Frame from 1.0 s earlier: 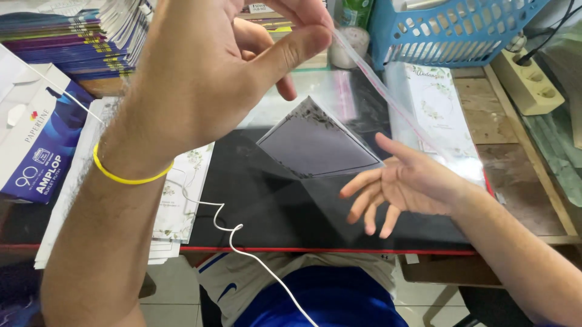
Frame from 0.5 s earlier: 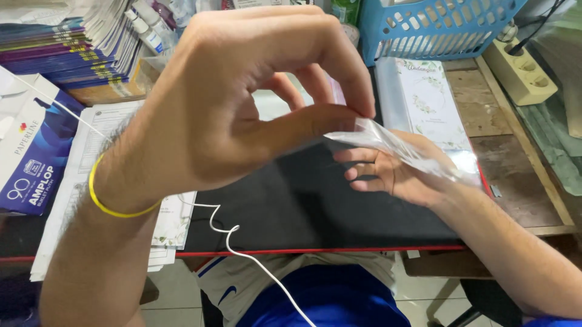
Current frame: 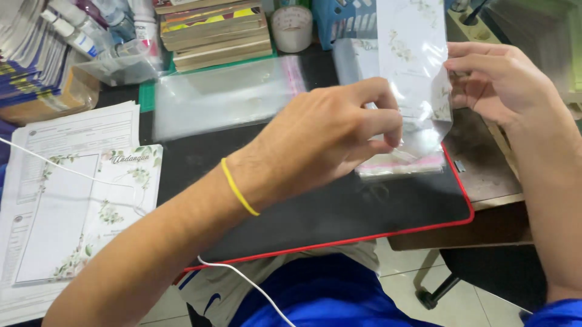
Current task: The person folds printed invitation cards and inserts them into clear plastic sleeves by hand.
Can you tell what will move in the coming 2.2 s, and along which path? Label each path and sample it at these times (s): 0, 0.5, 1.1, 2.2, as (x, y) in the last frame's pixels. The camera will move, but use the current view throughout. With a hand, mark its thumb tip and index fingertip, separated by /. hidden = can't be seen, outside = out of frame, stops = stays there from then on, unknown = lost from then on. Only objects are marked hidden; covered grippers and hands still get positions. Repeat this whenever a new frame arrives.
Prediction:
floral invitation card in clear plastic sleeve: (414, 73) (400, 89) (399, 91) (390, 89)
left hand: (386, 149)/(382, 146) (390, 126)/(388, 82) (390, 115)/(385, 73) (389, 106)/(379, 78)
right hand: (445, 65)/(432, 54) (427, 80)/(420, 70) (423, 84)/(420, 76) (400, 90)/(402, 84)

